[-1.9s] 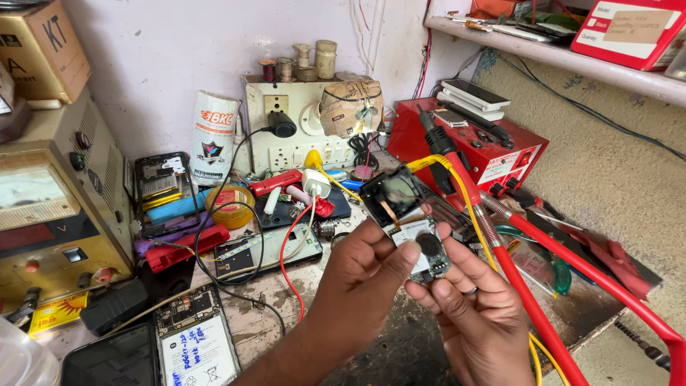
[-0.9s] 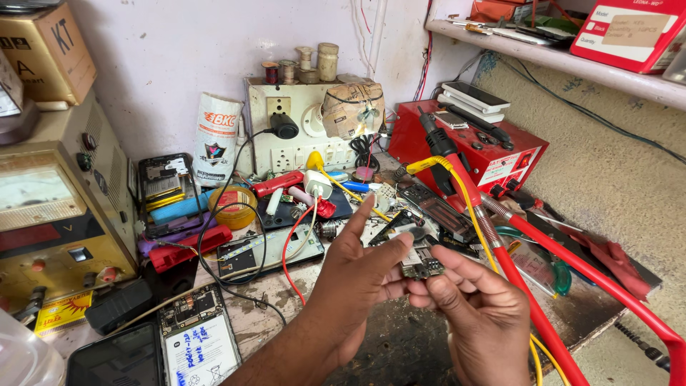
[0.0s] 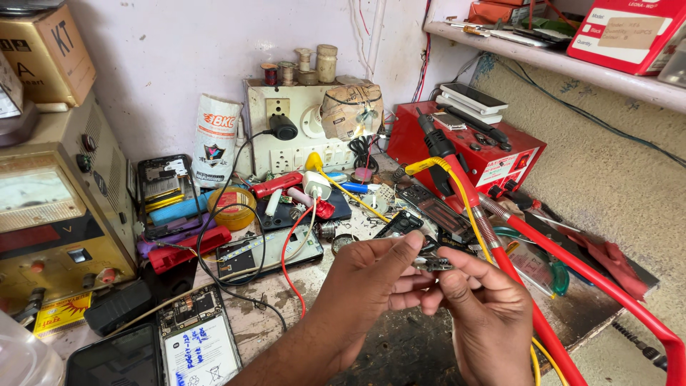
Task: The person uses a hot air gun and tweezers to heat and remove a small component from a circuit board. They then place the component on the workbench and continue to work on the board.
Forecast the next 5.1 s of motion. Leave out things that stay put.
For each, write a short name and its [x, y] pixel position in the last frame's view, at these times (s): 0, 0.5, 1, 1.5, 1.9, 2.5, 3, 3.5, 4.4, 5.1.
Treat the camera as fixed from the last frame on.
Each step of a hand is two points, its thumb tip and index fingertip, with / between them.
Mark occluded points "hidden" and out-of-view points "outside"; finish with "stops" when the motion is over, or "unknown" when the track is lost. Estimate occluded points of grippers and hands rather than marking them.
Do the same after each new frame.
small phone circuit board with attached display: [428, 259] [423, 254] [414, 257] [396, 274] [384, 305] [380, 312] [375, 300] stops
metal tweezers: hidden hidden hidden [437, 279] [437, 279] [437, 279] [438, 298] [384, 270] [284, 262] [244, 247]
left hand: [412, 236]/[430, 261] [402, 240]/[425, 250] [408, 250]/[421, 223] [390, 267]/[369, 210] [383, 310]/[376, 251] [365, 319]/[378, 263] [367, 261]/[376, 242] [392, 253]/[393, 247] [311, 267]/[311, 265] [276, 250]/[277, 244]
right hand: [449, 275]/[442, 252] [454, 268]/[437, 252] [435, 287]/[434, 257] [429, 304]/[423, 279] [432, 317]/[426, 302] [477, 309]/[473, 296] [445, 306]/[451, 300] [404, 290]/[410, 269] [373, 225]/[366, 211] [342, 258]/[339, 214]

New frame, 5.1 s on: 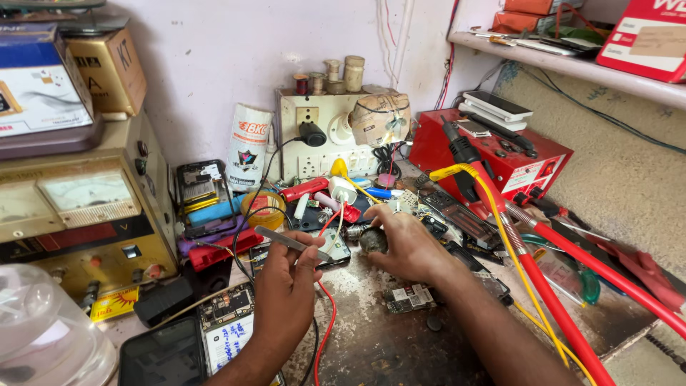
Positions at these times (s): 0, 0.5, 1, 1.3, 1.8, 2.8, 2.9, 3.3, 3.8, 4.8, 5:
metal tweezers: [294, 243] [313, 228] [332, 220] [336, 224] [339, 225] [345, 223] [345, 223] [349, 224] [351, 224] [322, 212] [322, 211]
small round metal tin: [373, 241] [370, 242] [370, 238] [369, 236] [367, 236] [370, 234] [369, 234] [367, 235] [371, 233] [387, 235] [395, 225]
left hand: [312, 250]/[312, 245] [334, 246]/[330, 235] [337, 235]/[336, 222] [339, 239]/[338, 225] [340, 239]/[341, 227] [341, 237]/[342, 225] [340, 237]/[341, 225] [345, 239]/[344, 227] [346, 242]/[344, 226] [335, 231]/[332, 218] [335, 232]/[332, 218]
right hand: [372, 260]/[369, 218] [363, 260]/[367, 216] [357, 263]/[371, 213] [357, 260]/[374, 212] [355, 261]/[373, 215] [356, 260]/[375, 213] [356, 261]/[375, 213] [355, 261]/[373, 215] [356, 257]/[374, 214] [373, 244]/[390, 220] [386, 230]/[399, 218]

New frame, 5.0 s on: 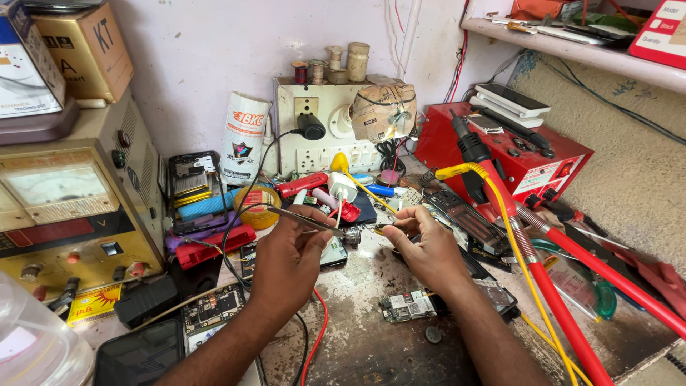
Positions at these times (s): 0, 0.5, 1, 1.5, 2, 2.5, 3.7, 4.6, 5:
metal tweezers: [307, 220] [304, 220] [316, 229] [328, 236] [325, 234] [328, 234] [351, 274] [340, 271] [346, 276]
small round metal tin: [392, 229] [368, 259] stops
red and black hot air gun: [486, 165] [486, 165] [486, 165] [484, 167] [478, 168] [619, 155] [546, 353] [644, 228] [599, 188]
left hand: [328, 236]/[324, 221] [326, 237]/[324, 225] [334, 244]/[332, 230] [343, 251]/[344, 239] [346, 253]/[346, 241] [342, 249]/[345, 237] [369, 274]/[371, 271] stops
right hand: [383, 233]/[398, 220] [367, 265]/[380, 234] [594, 171]/[572, 180] [537, 200]/[487, 208] [525, 195]/[498, 193] outside/[649, 175] [572, 367]/[575, 327] [628, 226]/[657, 217] [554, 202]/[604, 170]

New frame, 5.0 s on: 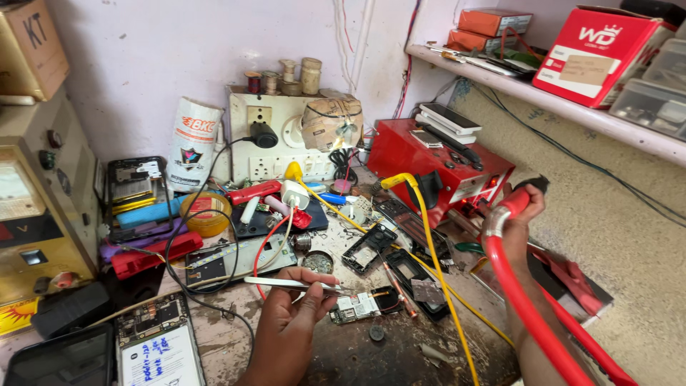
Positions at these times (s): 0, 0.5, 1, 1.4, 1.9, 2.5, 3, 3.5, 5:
metal tweezers: [297, 284] [293, 285] [291, 285] [289, 282] [291, 281] [295, 278] [273, 271] [274, 274] [274, 283]
red and black hot air gun: [520, 200] [507, 200] [516, 199] [556, 239] [596, 284] [477, 274] [410, 273] [403, 293] [421, 276]
left hand: [318, 285]/[322, 283] [313, 287]/[317, 282] [312, 286]/[316, 282] [311, 282]/[314, 277] [311, 280]/[315, 278] [315, 283]/[318, 280] [291, 270]/[292, 268] [292, 272]/[293, 271] [282, 279]/[289, 276]
right hand: [486, 213]/[524, 185] [481, 217]/[512, 187] [488, 218]/[523, 187] [541, 246]/[570, 230] [631, 308]/[591, 271] [505, 272]/[485, 252] [398, 299]/[406, 269] [393, 342]/[390, 291] [456, 263]/[442, 233]

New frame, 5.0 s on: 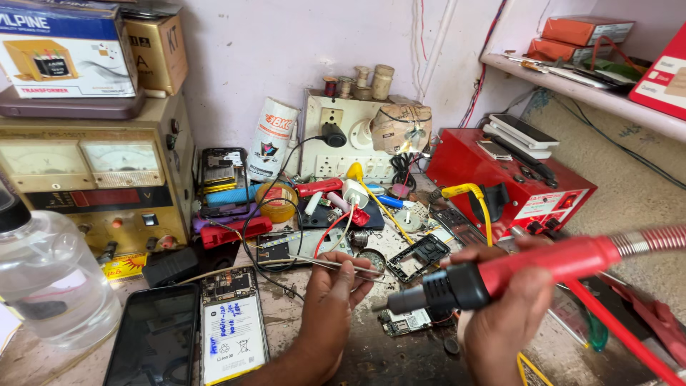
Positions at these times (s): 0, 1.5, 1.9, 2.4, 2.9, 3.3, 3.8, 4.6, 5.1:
metal tweezers: [339, 266] [352, 280] [350, 283] [343, 282] [344, 281] [352, 288] stops
red and black hot air gun: [496, 279] [475, 221] [464, 226] [464, 238] [460, 239] [453, 233] [447, 233] stops
left hand: [346, 264]/[353, 263] [375, 296]/[375, 288] [372, 299]/[370, 289] [365, 297]/[362, 283] [363, 297]/[364, 289] [368, 304]/[367, 295] stops
right hand: [535, 272]/[518, 241] [486, 217]/[479, 188] [478, 225]/[472, 192] [480, 240]/[486, 189] [478, 241]/[480, 195] [462, 236]/[471, 194] [452, 233]/[458, 197] [448, 227]/[453, 197] [448, 228]/[456, 194]

